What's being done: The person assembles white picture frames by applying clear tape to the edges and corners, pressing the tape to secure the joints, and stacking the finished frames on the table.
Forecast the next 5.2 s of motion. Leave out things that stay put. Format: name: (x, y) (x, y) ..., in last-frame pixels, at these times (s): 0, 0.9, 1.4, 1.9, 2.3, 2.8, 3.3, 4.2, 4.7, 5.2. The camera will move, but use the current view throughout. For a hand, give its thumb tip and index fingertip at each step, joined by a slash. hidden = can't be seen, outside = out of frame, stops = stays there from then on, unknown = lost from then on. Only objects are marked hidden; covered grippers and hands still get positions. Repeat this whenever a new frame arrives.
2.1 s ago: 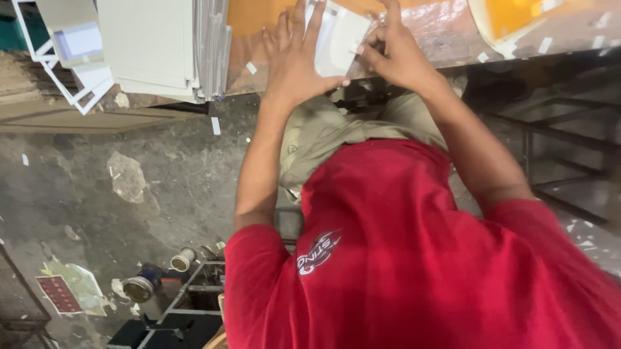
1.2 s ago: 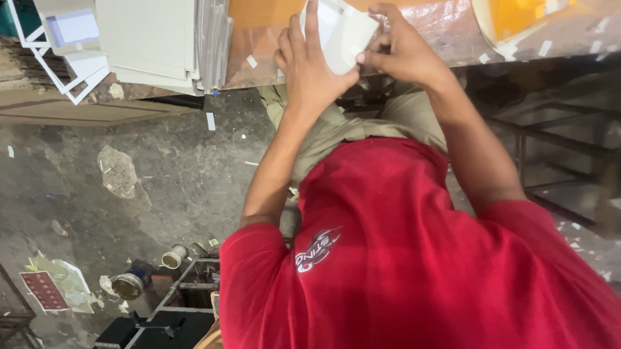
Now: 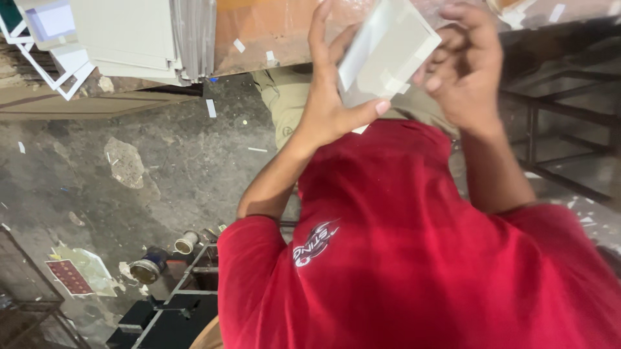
folded white cardboard frame: (386, 56) outside hidden hidden hidden hidden hidden hidden hidden hidden
white cardboard frame blank with window: (126, 29) (126, 29) (126, 29) (126, 29) outside outside (244, 2) outside outside outside
left hand: (389, 102)/(321, 7) (322, 27)/outside unknown
right hand: (426, 75)/(449, 10) (415, 38)/(435, 12) (392, 52)/(417, 13) outside outside (462, 25)/(500, 3) (389, 49)/(383, 9) (356, 52)/outside (354, 34)/(356, 21) unknown

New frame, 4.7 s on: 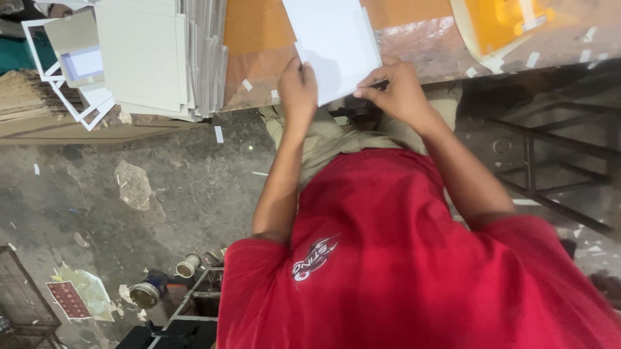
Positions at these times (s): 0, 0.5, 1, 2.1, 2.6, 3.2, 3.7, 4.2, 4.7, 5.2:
white cardboard frame blank with window: (332, 44) (317, 31) (324, 30) (324, 31) (326, 32) (326, 34) (326, 35) (322, 33) (329, 35) (323, 53)
left hand: (307, 64)/(308, 58) (303, 66)/(312, 69) (303, 68)/(309, 71) (303, 68)/(309, 70) (302, 69)/(308, 72) (301, 70)/(307, 71) (302, 70)/(309, 73) (300, 71)/(306, 74) (347, 79)/(351, 67) (356, 63)/(360, 58)

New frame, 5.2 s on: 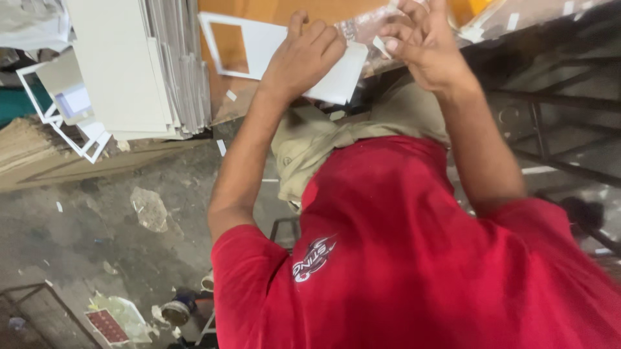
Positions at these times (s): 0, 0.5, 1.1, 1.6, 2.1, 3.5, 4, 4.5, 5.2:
white cardboard frame blank with window: (281, 53) (275, 48) (277, 50) (279, 52) (267, 64) (323, 84) (332, 83) (333, 68) (350, 82)
small piece of tape: (380, 46) (369, 67) (369, 70) (369, 71) hidden hidden hidden hidden hidden
small piece of tape: hidden hidden hidden hidden hidden hidden hidden (385, 7) (387, 74)
left hand: (332, 53)/(335, 46) (340, 68)/(338, 74) (343, 72)/(342, 78) (343, 75)/(339, 82) (320, 46)/(327, 43) (317, 16)/(314, 15) (317, 16)/(315, 6) (317, 15)/outside (329, 82)/(323, 83)
right hand: (390, 49)/outside (381, 67)/outside (379, 72)/outside (379, 72)/(386, 7) (408, 18)/(408, 11) (334, 16)/(337, 14) (329, 14)/(333, 13) (393, 8)/(393, 4) (398, 71)/(380, 38)

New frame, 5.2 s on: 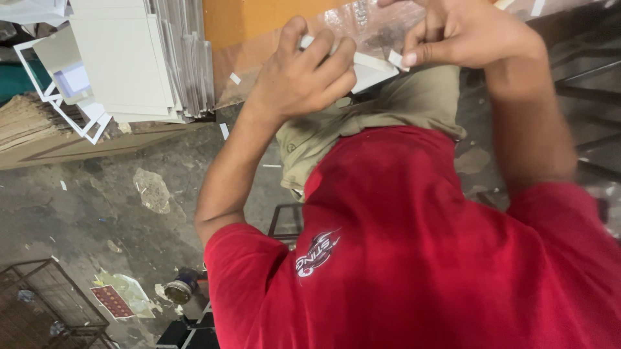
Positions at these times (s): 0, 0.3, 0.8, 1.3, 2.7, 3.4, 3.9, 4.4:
white cardboard frame blank with window: (357, 68) (361, 76) (362, 85) (329, 55) (365, 49) (358, 25) (333, 67) (362, 97)
small piece of tape: (397, 60) (396, 78) (394, 85) hidden hidden hidden hidden hidden
left hand: (335, 68)/(328, 69) (332, 78)/(328, 80) (337, 91)/(334, 89) (305, 39)/(306, 36) outside (311, 23)/outside (313, 37)/(317, 13) (336, 89)/(341, 72)
right hand: (409, 57)/(391, 20) (404, 77)/(376, 25) (399, 84)/(376, 29) outside/(398, 4) outside (396, 39)/outside (355, 67)/outside (401, 56)/(396, 58)

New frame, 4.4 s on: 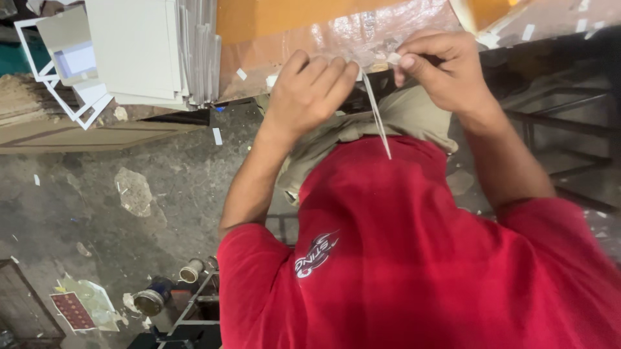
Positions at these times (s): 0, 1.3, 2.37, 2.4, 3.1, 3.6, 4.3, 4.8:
white cardboard frame blank with window: (367, 87) (367, 110) (352, 59) (353, 59) (344, 54) (344, 58) (330, 53) (331, 56)
small piece of tape: (395, 59) (374, 87) hidden hidden hidden hidden hidden hidden
left hand: (343, 79)/(351, 62) (350, 89)/(357, 79) (331, 27)/(320, 35) (331, 26)/(321, 34) (324, 22)/(323, 19) (329, 26)/(330, 17) (308, 21)/(308, 19) (306, 23)/(305, 24)
right hand: (402, 59)/(397, 61) (382, 88)/(407, 15) (403, 80)/(400, 14) (400, 96)/(401, 19) (364, 51)/(369, 7) (362, 48)/(370, 2) outside/(540, 1) (563, 9)/(571, 13)

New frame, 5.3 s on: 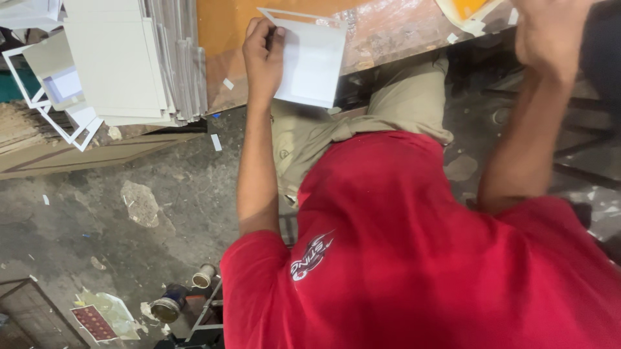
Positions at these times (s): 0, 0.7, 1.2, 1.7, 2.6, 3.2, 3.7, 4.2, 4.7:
white cardboard frame blank with window: (310, 58) (310, 63) (309, 62) (309, 61) (321, 85) (346, 117) (347, 121) (348, 125) (349, 128)
small piece of tape: hidden hidden hidden hidden (380, 28) (376, 66) (375, 71) (377, 76) hidden
small piece of tape: hidden hidden hidden hidden (379, 1) (355, 46) (358, 46) (359, 51) hidden
left hand: (281, 28)/(278, 30) (283, 31)/(280, 32) (282, 32)/(279, 35) (284, 32)/(279, 34) (273, 68)/(269, 57) (302, 91)/(299, 92) (308, 93)/(304, 94) (311, 98)/(307, 97) (313, 113)/(309, 112)
right hand: (530, 7)/(536, 7) (517, 23)/(517, 23) (526, 22)/(521, 22) (558, 13)/(580, 4) (392, 28)/(385, 34) (384, 63)/(375, 63) (383, 68)/(383, 69) (383, 76)/(382, 74) (381, 74)/(386, 56)

